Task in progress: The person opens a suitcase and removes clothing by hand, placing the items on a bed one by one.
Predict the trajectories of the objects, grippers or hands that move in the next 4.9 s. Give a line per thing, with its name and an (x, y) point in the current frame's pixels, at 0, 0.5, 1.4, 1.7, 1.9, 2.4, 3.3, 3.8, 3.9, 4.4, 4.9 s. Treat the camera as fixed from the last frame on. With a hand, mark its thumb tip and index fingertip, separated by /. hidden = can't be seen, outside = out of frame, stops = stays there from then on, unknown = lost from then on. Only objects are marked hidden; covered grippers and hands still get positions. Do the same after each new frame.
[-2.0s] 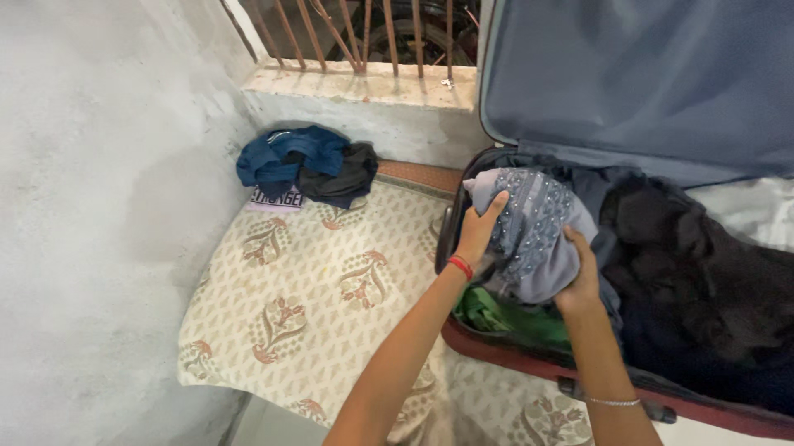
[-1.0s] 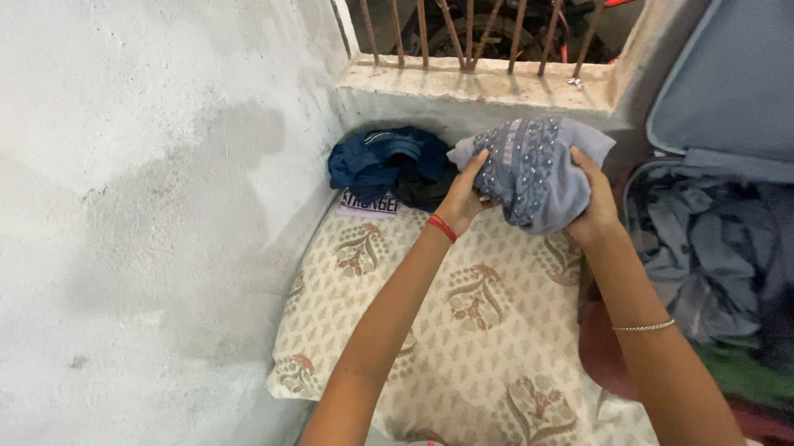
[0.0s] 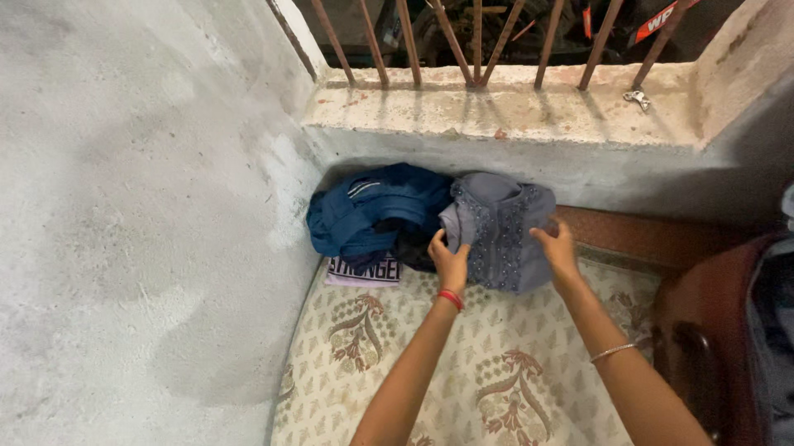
lavender embroidered garment: (500, 230) (496, 214) stops
left hand: (466, 245)/(441, 231) (554, 254)/(541, 216) (720, 319)/(718, 276) outside outside outside outside outside outside outside outside
right hand: (532, 229)/(549, 215) (542, 230)/(541, 214) (713, 293)/(697, 264) outside outside outside outside outside outside outside outside

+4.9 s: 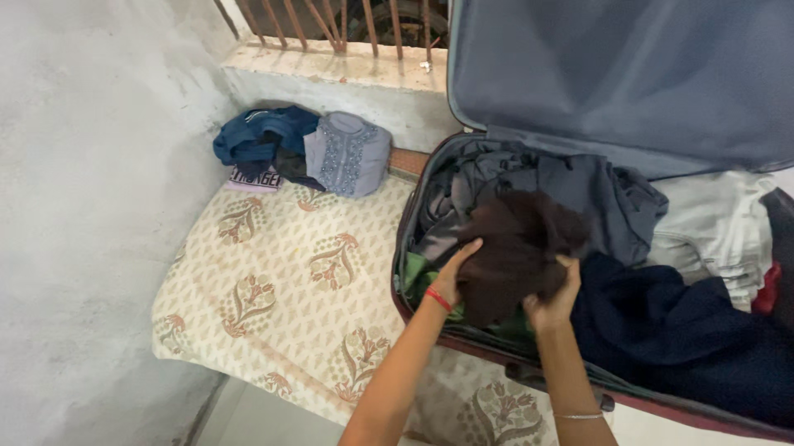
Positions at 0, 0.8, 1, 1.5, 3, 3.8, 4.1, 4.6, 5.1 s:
dark brown garment: (519, 254) (448, 212) (392, 206) (314, 198) (229, 136) stops
left hand: (476, 244)/(487, 238) (427, 218)/(417, 185) (337, 198)/(372, 189) (277, 190)/(303, 185) (280, 157)/(291, 151) (349, 175)/(361, 163) (404, 191)/(414, 178) (484, 231)/(480, 209) (468, 260)/(462, 228)
right hand: (564, 253)/(542, 237) (478, 230)/(471, 222) (424, 217)/(418, 204) (342, 199)/(344, 198) (279, 149)/(288, 144) (356, 172)/(359, 160) (417, 189)/(416, 176) (501, 212)/(493, 203) (532, 214)/(539, 205)

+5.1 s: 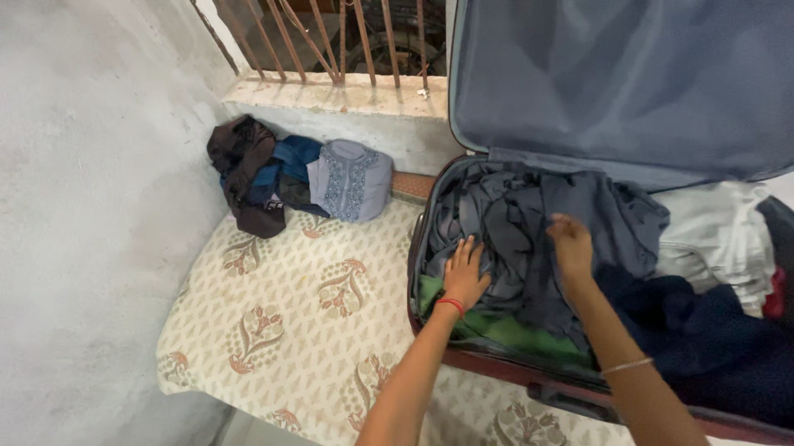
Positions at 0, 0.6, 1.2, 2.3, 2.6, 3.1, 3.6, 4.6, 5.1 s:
grey shirt with yellow label: (577, 221) (571, 230) (570, 228) (528, 236) (550, 226) (570, 222) (578, 230) (578, 217) (511, 214)
left hand: (488, 276)/(480, 244) (490, 281)/(480, 247) (486, 269)/(495, 221) (484, 231)/(471, 228) (473, 206)/(458, 202) (496, 212)/(525, 207) (533, 204)/(535, 208) (510, 230)/(515, 216) (489, 209)/(509, 204)
right hand: (549, 226)/(554, 217) (574, 224)/(583, 224) (606, 244)/(595, 235) (567, 255)/(566, 251) (599, 224)/(597, 228) (630, 207)/(626, 220) (594, 219)/(589, 220) (599, 205)/(597, 195) (548, 224)/(570, 200)

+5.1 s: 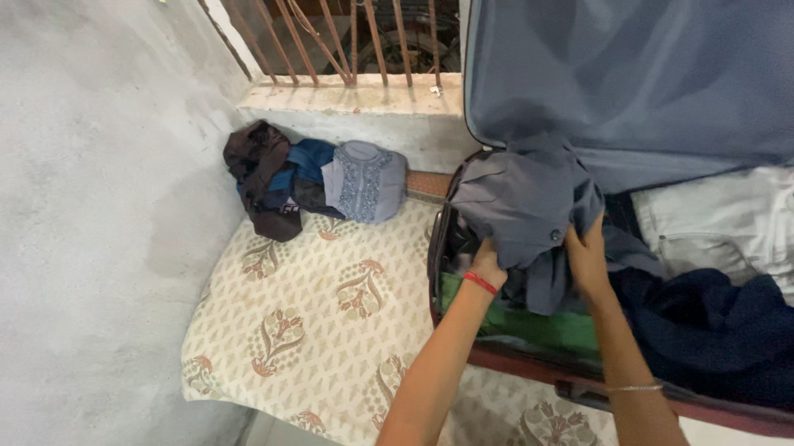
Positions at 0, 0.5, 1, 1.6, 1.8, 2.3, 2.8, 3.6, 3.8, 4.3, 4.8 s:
grey shirt with yellow label: (527, 213) (484, 215) (491, 217) (463, 133) (397, 146) (343, 195) (303, 142) (304, 181) (307, 182) (298, 173) (298, 173)
left hand: (505, 208)/(525, 203) (450, 216)/(460, 210) (456, 226)/(461, 213) (444, 166)/(451, 152) (396, 178)/(406, 166) (353, 216)/(355, 205) (316, 173)/(315, 164) (318, 194)/(311, 174) (322, 192)/(313, 174) (321, 197)/(307, 171) (337, 221)/(333, 186)
right hand: (568, 222)/(589, 196) (604, 261)/(616, 251) (531, 257)/(562, 217) (492, 178)/(518, 143) (423, 187)/(449, 153) (359, 215)/(386, 197) (325, 157)/(349, 131) (319, 207)/(319, 169) (323, 207)/(326, 172) (323, 202)/(325, 168) (349, 221)/(351, 186)

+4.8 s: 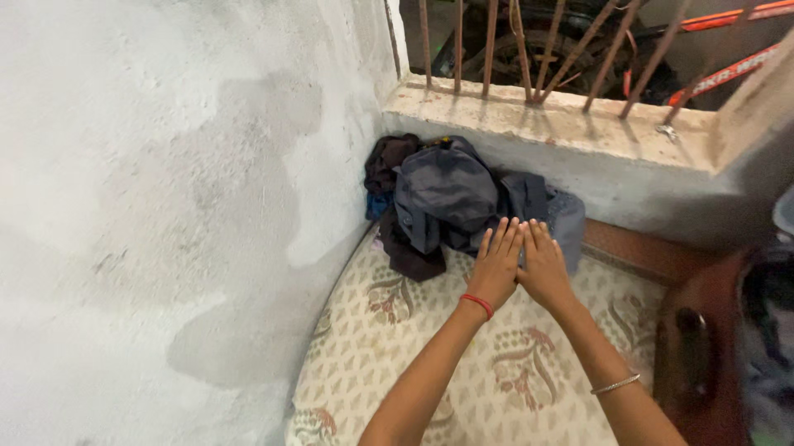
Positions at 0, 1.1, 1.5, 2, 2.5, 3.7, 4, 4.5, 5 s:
grey buttoned shirt: (769, 334) (769, 334) outside outside outside outside outside outside outside
left hand: (512, 269)/(522, 227) (679, 353)/(685, 304) (770, 385)/(771, 329) (742, 373)/(724, 307) (712, 349)/(707, 328) (787, 322)/(730, 296) outside (772, 345)/(787, 342) (782, 336)/outside
right hand: (514, 265)/(527, 224) (677, 345)/(704, 292) (766, 379)/(783, 341) outside (792, 391)/outside outside outside outside outside

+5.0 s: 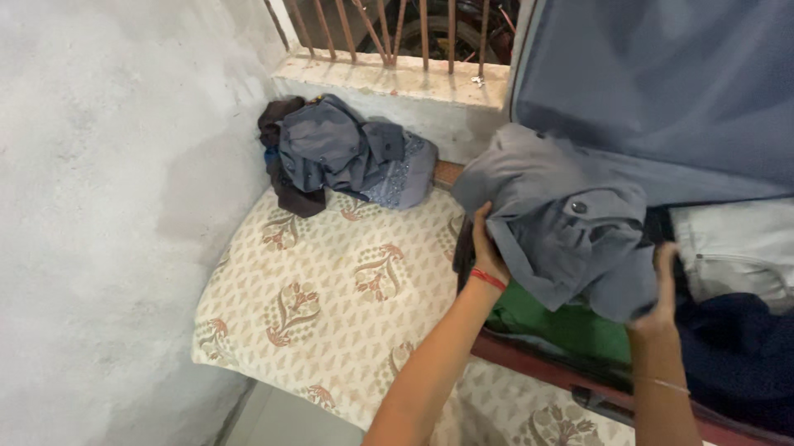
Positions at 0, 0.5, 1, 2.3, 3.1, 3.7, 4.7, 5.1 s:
grey buttoned shirt: (561, 223) (435, 204) (310, 200) (309, 202) (280, 189) stops
left hand: (486, 204)/(523, 200) (379, 199)/(413, 191) (272, 205)/(303, 196) (291, 218)/(295, 217) (305, 221)/(299, 196) (327, 235)/(321, 200) (470, 262)/(471, 219) (517, 287)/(503, 246)
right hand: (677, 240)/(629, 230) (503, 242)/(514, 212) (362, 217)/(371, 205) (342, 216)/(331, 201) (325, 227)/(321, 203) (331, 235)/(331, 201) (471, 256)/(480, 220) (527, 288)/(556, 255)

